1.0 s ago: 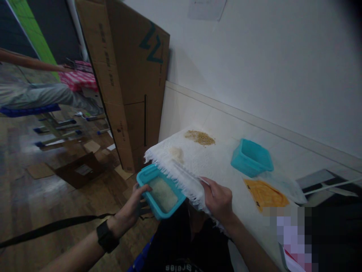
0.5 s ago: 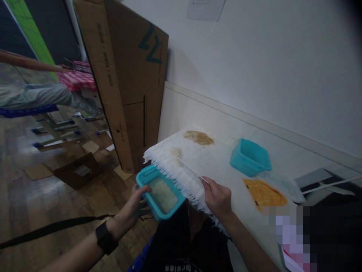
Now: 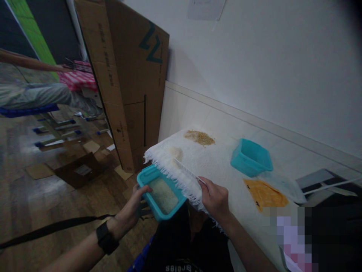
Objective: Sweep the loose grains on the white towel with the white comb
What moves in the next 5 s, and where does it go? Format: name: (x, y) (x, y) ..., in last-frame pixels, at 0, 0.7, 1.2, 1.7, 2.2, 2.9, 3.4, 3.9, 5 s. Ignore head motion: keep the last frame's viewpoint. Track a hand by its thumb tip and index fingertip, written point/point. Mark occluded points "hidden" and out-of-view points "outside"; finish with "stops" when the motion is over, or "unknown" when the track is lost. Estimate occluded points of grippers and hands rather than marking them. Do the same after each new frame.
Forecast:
white plastic comb: (188, 173) (183, 169) (179, 163) (175, 168) (189, 180) (183, 190) (178, 169) (178, 175) (200, 159)
right hand: (202, 181)/(196, 179) (197, 178)/(191, 176) (192, 169)/(188, 169) (191, 173)/(185, 172) (205, 187)/(198, 185) (202, 198)/(193, 194) (193, 176)/(186, 174) (191, 180)/(184, 177) (213, 164)/(209, 164)

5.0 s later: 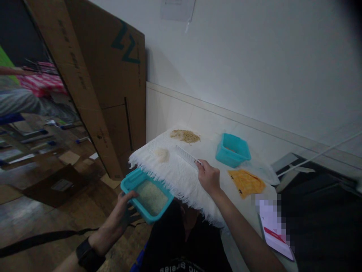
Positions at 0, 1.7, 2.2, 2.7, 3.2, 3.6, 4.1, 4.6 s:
white plastic comb: (186, 158) (168, 151) (177, 148) (176, 158) (175, 169) (176, 174) (169, 179) (156, 183)
right hand: (199, 162)/(195, 162) (179, 153)/(173, 150) (186, 151)/(180, 148) (188, 162)/(182, 158) (189, 181)/(180, 173) (192, 184)/(184, 175) (188, 190)/(176, 180) (181, 199)/(167, 185)

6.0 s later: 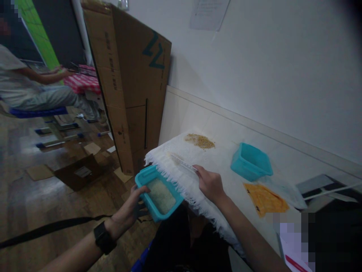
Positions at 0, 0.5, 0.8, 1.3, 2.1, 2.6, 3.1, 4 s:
white plastic comb: (183, 166) (180, 169) (179, 170) (178, 169) (188, 168) (182, 168) (178, 170) (172, 180)
right hand: (200, 173)/(191, 168) (197, 175)/(187, 169) (197, 177)/(186, 170) (195, 178)/(184, 171) (204, 173)/(195, 169) (198, 172)/(190, 169) (194, 174)/(185, 171) (193, 190)/(182, 183)

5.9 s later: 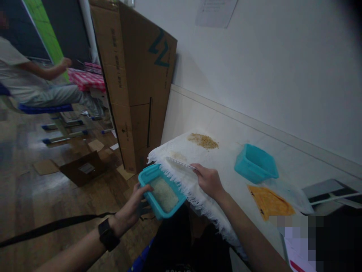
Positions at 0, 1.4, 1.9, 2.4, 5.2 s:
white plastic comb: (180, 165) (212, 173) (202, 186) (203, 179) (195, 172)
right hand: (196, 170)/(187, 167) (220, 178)/(223, 168) (209, 189)/(211, 179) (211, 182)/(213, 172) (211, 178)/(203, 174)

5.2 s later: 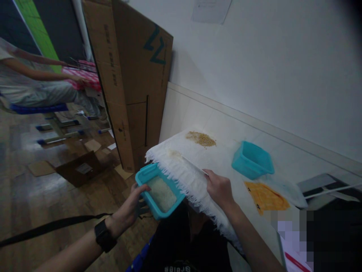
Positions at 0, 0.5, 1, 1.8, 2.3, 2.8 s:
white plastic comb: (193, 169) (191, 171) (185, 176) (176, 161) (176, 163) (179, 169)
right hand: (208, 175)/(201, 171) (206, 178)/(197, 173) (201, 184)/(191, 177) (190, 167)/(184, 164) (190, 170)/(182, 166) (197, 176)/(187, 171)

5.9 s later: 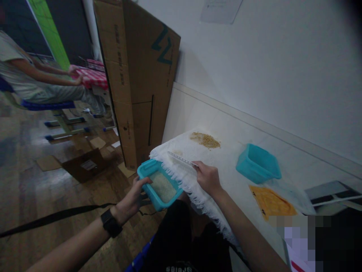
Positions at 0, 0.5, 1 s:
white plastic comb: (182, 162) (179, 164) (173, 174)
right hand: (196, 167)/(189, 165) (193, 169)/(186, 166) (194, 189)/(182, 181)

